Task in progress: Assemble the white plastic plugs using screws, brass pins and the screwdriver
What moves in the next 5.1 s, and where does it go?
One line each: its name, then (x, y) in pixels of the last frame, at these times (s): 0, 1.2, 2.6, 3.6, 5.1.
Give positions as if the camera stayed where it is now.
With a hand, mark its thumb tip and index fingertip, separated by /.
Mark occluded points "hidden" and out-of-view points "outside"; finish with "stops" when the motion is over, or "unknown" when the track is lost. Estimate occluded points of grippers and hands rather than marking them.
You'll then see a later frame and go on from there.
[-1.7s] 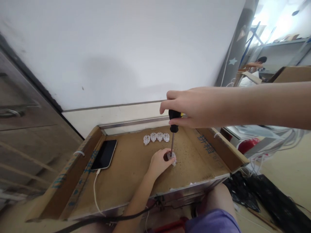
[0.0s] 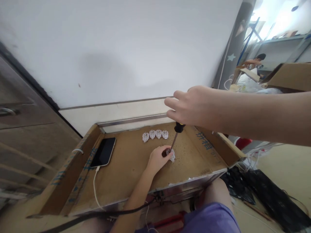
black and yellow screwdriver: (178, 129) (177, 124) (179, 125) (190, 115) (195, 149)
white plastic plug base: (172, 156) (172, 155) (171, 155) (171, 155) (168, 151)
clear plastic plug cover: (171, 153) (171, 153) (171, 152) (170, 152) (169, 147)
left hand: (172, 153)/(172, 148) (172, 152)/(171, 148) (172, 154)/(171, 147) (162, 144)/(162, 140) (172, 159)/(167, 146)
right hand: (192, 112)/(182, 114) (175, 119)/(165, 105) (187, 116)/(182, 110) (208, 113)/(197, 108) (165, 146)/(168, 145)

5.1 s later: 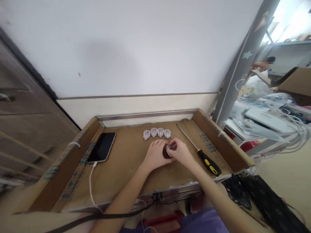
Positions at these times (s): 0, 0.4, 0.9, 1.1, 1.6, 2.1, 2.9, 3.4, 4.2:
clear plastic plug cover: (171, 147) (169, 143) (173, 138) (171, 138) hidden hidden hidden hidden (167, 141)
left hand: (173, 160)/(169, 146) (170, 156)/(165, 143) (172, 160)/(167, 144) (165, 147)/(163, 138) (162, 143)/(162, 142) (162, 144)/(162, 142) (159, 142)/(159, 140) (158, 143)/(159, 143) (165, 146)/(165, 142)
right hand: (167, 146)/(170, 145) (166, 141)/(167, 141) (171, 134)/(170, 133) (168, 135)/(168, 134) (164, 139)/(164, 138) (164, 139)/(164, 139) (163, 139)/(162, 136) (170, 135)/(170, 134) (170, 135)/(170, 134)

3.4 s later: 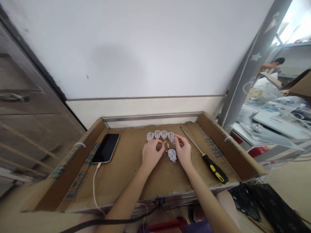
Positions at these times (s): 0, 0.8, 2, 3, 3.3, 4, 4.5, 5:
black and yellow screwdriver: (204, 156) (204, 156) (204, 156) (204, 156) (204, 156) (204, 156) (230, 153) (250, 152)
clear plastic plug cover: hidden (171, 144) (173, 142) (173, 142) (173, 142) (168, 143) (185, 153) (184, 156)
left hand: (162, 145)/(162, 145) (169, 149)/(169, 145) (119, 139)/(110, 131) (110, 156)/(106, 154) (136, 146)/(133, 138) (168, 147)/(168, 147) (184, 155)/(184, 156) (185, 158)/(185, 157)
right hand: (175, 138)/(174, 137) (174, 138)/(174, 136) (176, 136)/(176, 136) (177, 137)/(176, 136) (176, 137)/(176, 136) (192, 153)/(193, 147) (243, 161)/(258, 149) outside/(308, 139)

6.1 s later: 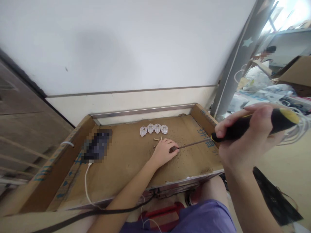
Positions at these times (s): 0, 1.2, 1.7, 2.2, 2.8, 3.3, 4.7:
black and yellow screwdriver: (219, 136) (204, 122) (200, 115) (196, 115) (194, 120) (197, 124) (193, 123)
right hand: (262, 104)/(253, 112) (214, 89)/(221, 90) (204, 85)/(207, 78) (210, 91)/(211, 76) (201, 116)/(190, 96) (207, 117)/(198, 106) (194, 114)/(196, 108)

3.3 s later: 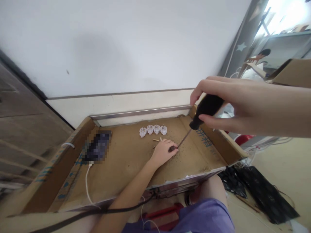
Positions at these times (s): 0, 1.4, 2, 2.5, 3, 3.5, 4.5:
black and yellow screwdriver: (195, 124) (191, 123) (185, 124) (188, 123) (187, 122) (193, 121) (205, 116)
right hand: (203, 117)/(196, 107) (192, 114)/(193, 109) (182, 112)/(181, 108) (187, 113)/(181, 106) (190, 118)/(179, 105) unknown

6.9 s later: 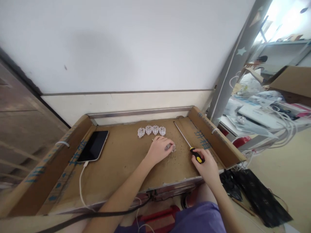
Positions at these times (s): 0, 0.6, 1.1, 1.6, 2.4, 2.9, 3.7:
left hand: (172, 146)/(173, 146) (171, 149)/(172, 149) (165, 145)/(166, 142) (109, 137)/(95, 131) (102, 153)/(92, 152) (101, 154)/(93, 153) (107, 148)/(96, 146)

